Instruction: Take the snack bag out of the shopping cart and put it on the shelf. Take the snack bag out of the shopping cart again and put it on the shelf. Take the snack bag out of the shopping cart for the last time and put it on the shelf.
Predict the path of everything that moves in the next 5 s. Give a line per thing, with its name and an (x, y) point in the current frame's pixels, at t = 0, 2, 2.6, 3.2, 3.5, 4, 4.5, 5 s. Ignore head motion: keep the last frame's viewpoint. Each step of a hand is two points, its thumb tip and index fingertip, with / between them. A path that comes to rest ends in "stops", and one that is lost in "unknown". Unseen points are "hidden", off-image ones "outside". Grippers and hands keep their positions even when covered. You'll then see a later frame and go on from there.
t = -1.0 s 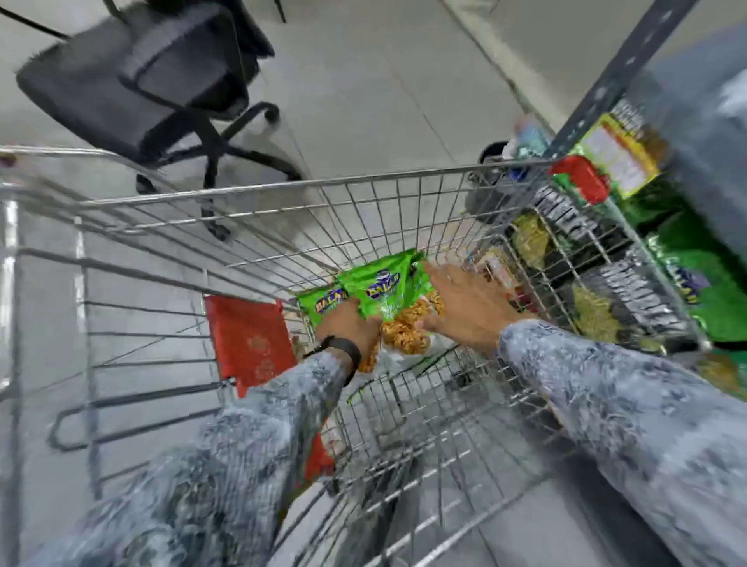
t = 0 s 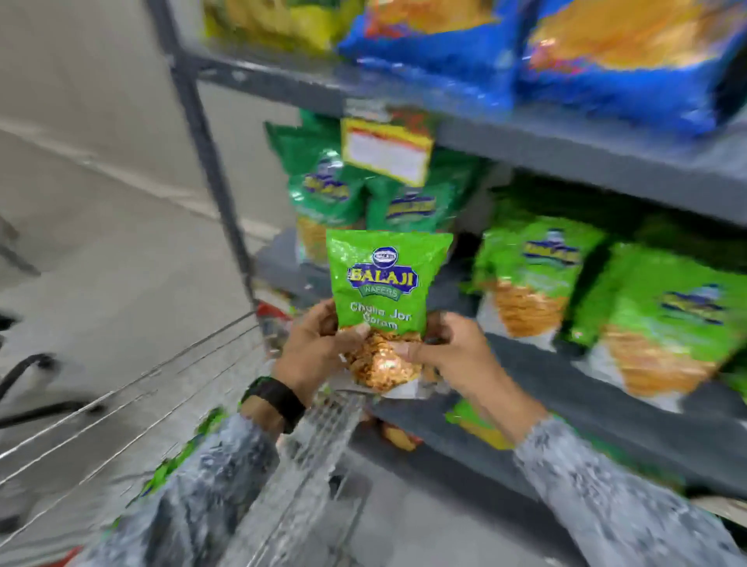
green Balaji Chana Jor Garam bag: (384, 310) hidden (515, 305) stops
green Balaji Chana Jor Garam bag: hidden (234, 448) (416, 338) (644, 344) (661, 363) hidden hidden hidden
green Balaji Chana Jor Garam bag: (181, 456) (181, 456) (181, 456) (181, 456) (181, 456) (181, 456) (166, 510) (191, 497)
left hand: (366, 342)/(363, 316) (222, 468)/(224, 476) (387, 364)/(390, 364) (612, 358)/(607, 342) (611, 357)/(601, 323) (191, 422)/(171, 390) (154, 534)/(155, 539) (180, 513)/(187, 513)
right hand: (391, 354)/(410, 341) (241, 440)/(233, 428) (454, 383)/(454, 367) (673, 393)/(678, 384) (709, 374)/outside (245, 418)/(222, 357) (184, 492)/(192, 475) (192, 493)/(198, 479)

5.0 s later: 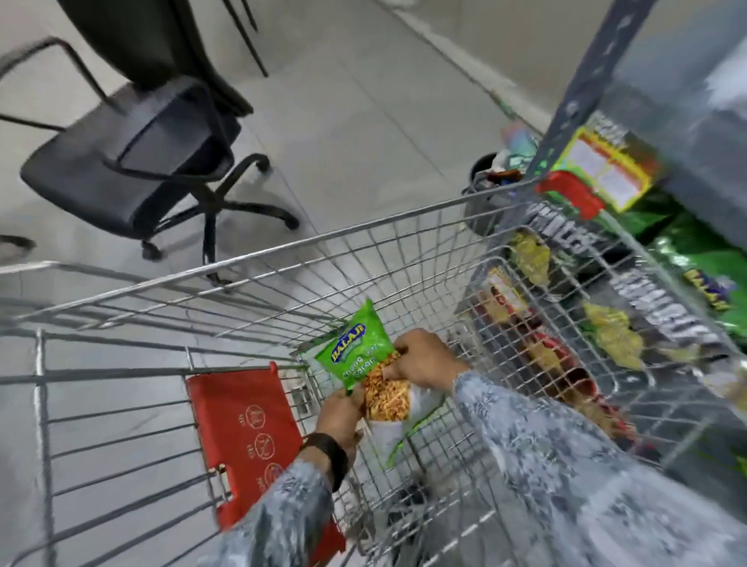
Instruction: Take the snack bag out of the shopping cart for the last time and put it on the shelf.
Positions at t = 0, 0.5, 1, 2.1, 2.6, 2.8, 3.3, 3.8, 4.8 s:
green Balaji Chana Jor Garam bag: (376, 376) hidden hidden outside hidden hidden hidden hidden hidden

